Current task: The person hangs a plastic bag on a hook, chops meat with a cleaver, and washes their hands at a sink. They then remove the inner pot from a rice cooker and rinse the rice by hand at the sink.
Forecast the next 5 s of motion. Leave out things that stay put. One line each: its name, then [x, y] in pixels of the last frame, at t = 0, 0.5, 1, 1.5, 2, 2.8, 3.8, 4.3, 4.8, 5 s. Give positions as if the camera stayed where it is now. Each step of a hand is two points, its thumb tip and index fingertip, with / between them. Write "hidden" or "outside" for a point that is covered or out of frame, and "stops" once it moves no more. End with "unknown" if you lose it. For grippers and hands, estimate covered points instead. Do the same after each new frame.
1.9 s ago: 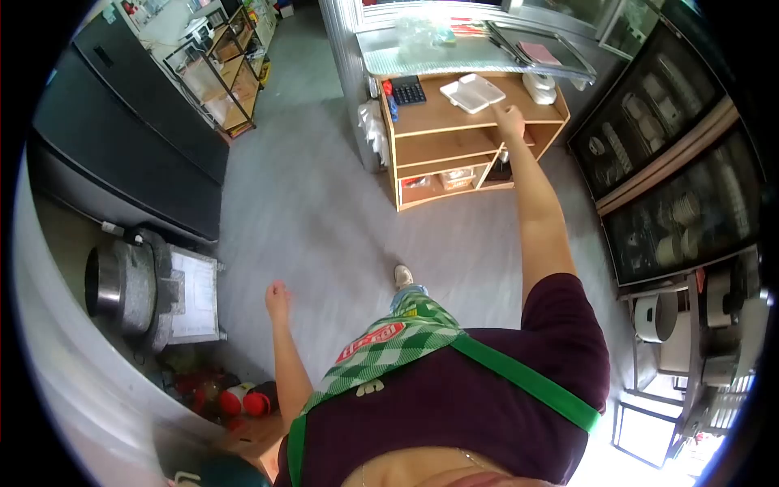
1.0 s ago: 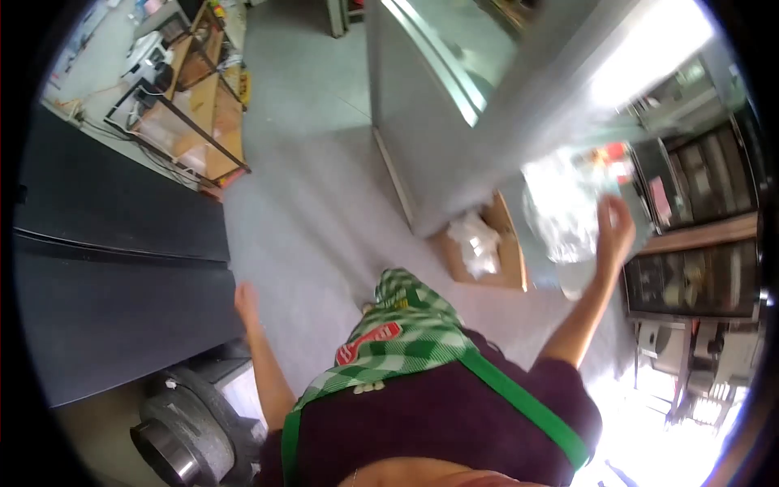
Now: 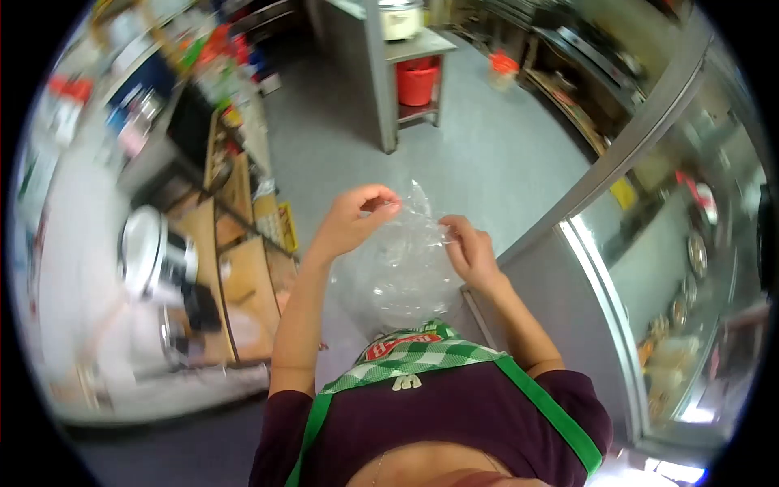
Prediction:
clear plastic bag: [402, 262] [453, 113] [538, 68] [649, 114] [681, 130] [725, 141] [747, 143] [748, 148] [750, 154] [750, 156]
left hand: [395, 208]/[396, 204] [463, 71]/[457, 70] [542, 29]/[545, 34] [663, 90]/[665, 95] [686, 109]/[687, 114] [734, 134]/[736, 140] unknown
right hand: [453, 238]/[445, 223] [471, 87]/[469, 78] [559, 75]/[560, 69] [652, 123]/[660, 126] [693, 139]/[695, 142] unknown

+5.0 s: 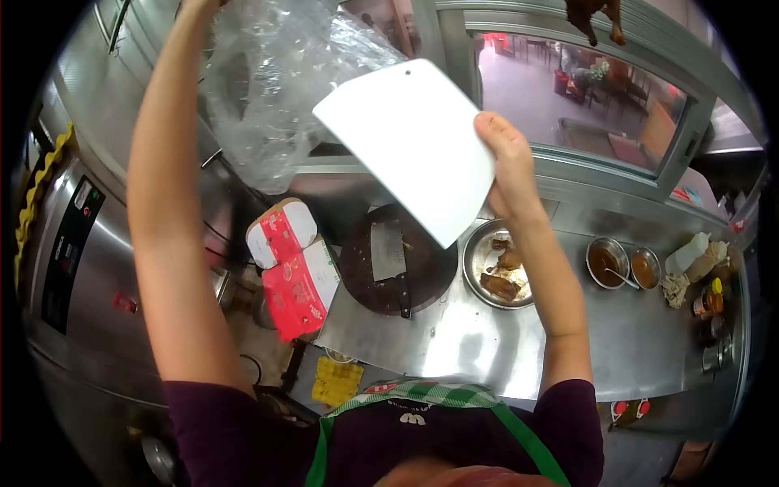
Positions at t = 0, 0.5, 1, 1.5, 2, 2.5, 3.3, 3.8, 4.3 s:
clear plastic bag: [265, 103] [287, 113] [287, 113] [287, 113] [287, 113] [287, 113] hidden hidden hidden
white plastic scraper board: [411, 146] [233, 13] [231, 20] outside [220, 7] [240, 24] hidden hidden hidden
cleaver with black handle: [388, 254] [388, 254] [388, 254] [388, 254] [388, 254] [388, 254] [388, 254] [385, 255] [410, 229]
left hand: outside [255, 58]/[249, 64] [256, 65]/[253, 68] [259, 67]/[262, 63] [267, 66]/[269, 61] [266, 107]/[261, 103] [339, 448]/[340, 448] outside [344, 446]/[347, 448]
right hand: [478, 118]/[469, 124] outside outside outside outside [332, 37]/[337, 31] [423, 373]/[422, 367] [395, 313]/[405, 299] [431, 278]/[435, 272]

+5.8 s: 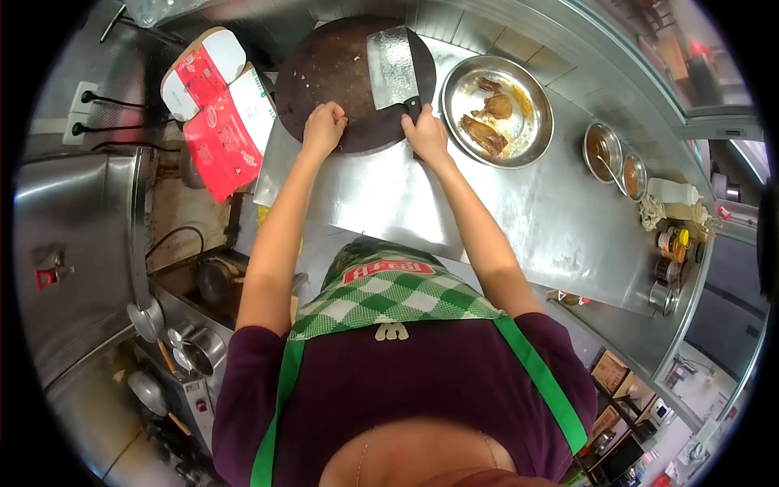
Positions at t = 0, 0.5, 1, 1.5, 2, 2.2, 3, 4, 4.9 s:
thin string: hidden hidden hidden hidden [335, 465] [342, 480] [347, 485] hidden hidden
left hand: [344, 120]/[339, 117] [350, 131]/[344, 126] [345, 130]/[343, 137] [298, 355]/[297, 353] [343, 483]/[342, 481] outside outside outside outside
right hand: [408, 117]/[422, 113] [464, 190]/[471, 172] [491, 212]/[492, 194] [351, 284]/[345, 273] [314, 447]/[310, 444] [314, 460]/[312, 458] outside outside outside

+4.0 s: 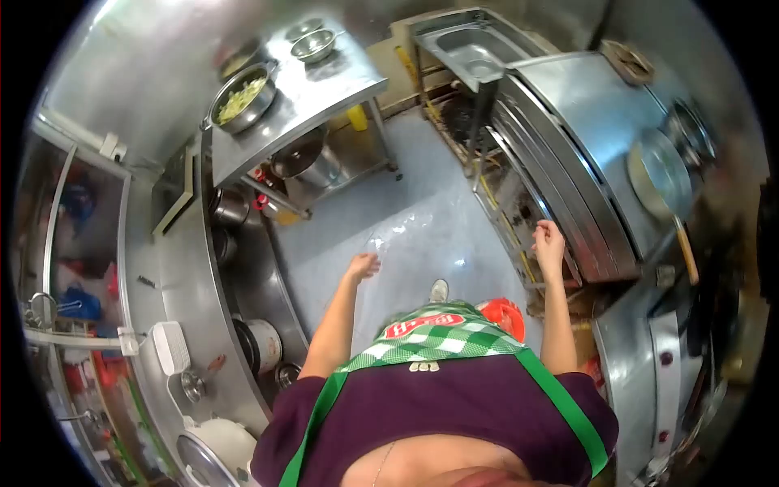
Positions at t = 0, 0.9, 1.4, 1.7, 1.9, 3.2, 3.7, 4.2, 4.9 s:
left hand: [374, 251]/[377, 255] [456, 43]/[460, 48] [480, 21]/[477, 29] [478, 18]/[475, 24] [471, 25]/[475, 31] [495, 31]/[498, 36] [506, 55]/[504, 58] [480, 38]/[482, 40] [480, 46]/[478, 43]
right hand: [539, 228]/[539, 224] [485, 67]/[485, 65] [489, 37]/[488, 37] [491, 24]/[489, 25] [492, 18]/[488, 21] [492, 44]/[492, 48] [476, 3]/[489, 15] [486, 31]/[487, 36] [481, 39]/[486, 41]

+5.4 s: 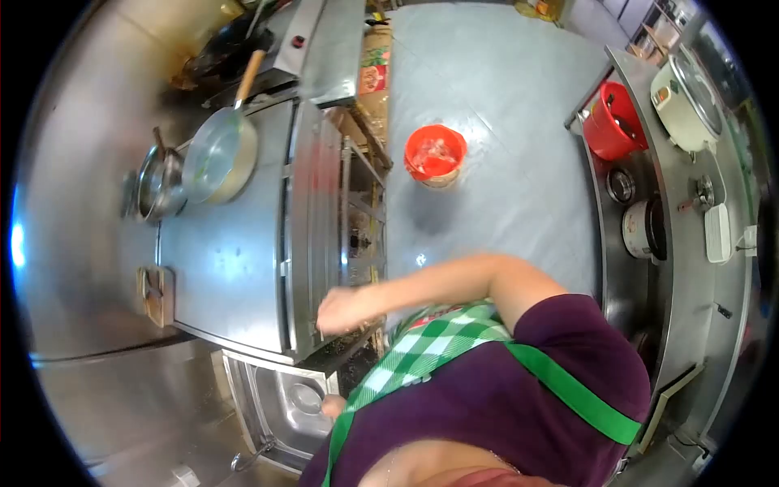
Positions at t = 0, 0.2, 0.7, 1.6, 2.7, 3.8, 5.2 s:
left hand: [331, 390]/[329, 391] [348, 360]/[346, 362] [422, 153]/[422, 158] [489, 48]/[484, 51] [607, 29]/[603, 31] [709, 90]/[710, 88] [709, 83]/[709, 81]
right hand: [335, 331]/[339, 326] [385, 219]/[380, 213] [550, 119]/[547, 113] [585, 61]/[586, 66] [641, 99]/[638, 100] [673, 159]/[670, 161] [674, 158]/[671, 161]

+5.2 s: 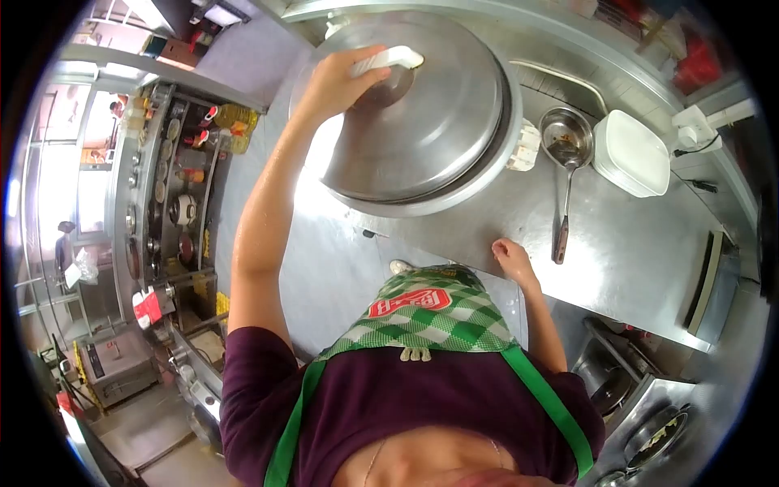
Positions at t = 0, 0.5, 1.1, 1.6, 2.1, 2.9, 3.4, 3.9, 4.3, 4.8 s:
left hand: [383, 71]/[379, 49] [403, 77]/[397, 55] [262, 220]/[264, 214] [407, 435]/[410, 434] outside unknown
right hand: [495, 248]/[495, 247] [494, 241]/[493, 241] [421, 247]/[437, 247] [341, 351]/[345, 343] [339, 406]/[335, 410] [356, 439]/[355, 436] [378, 442]/[378, 438] unknown

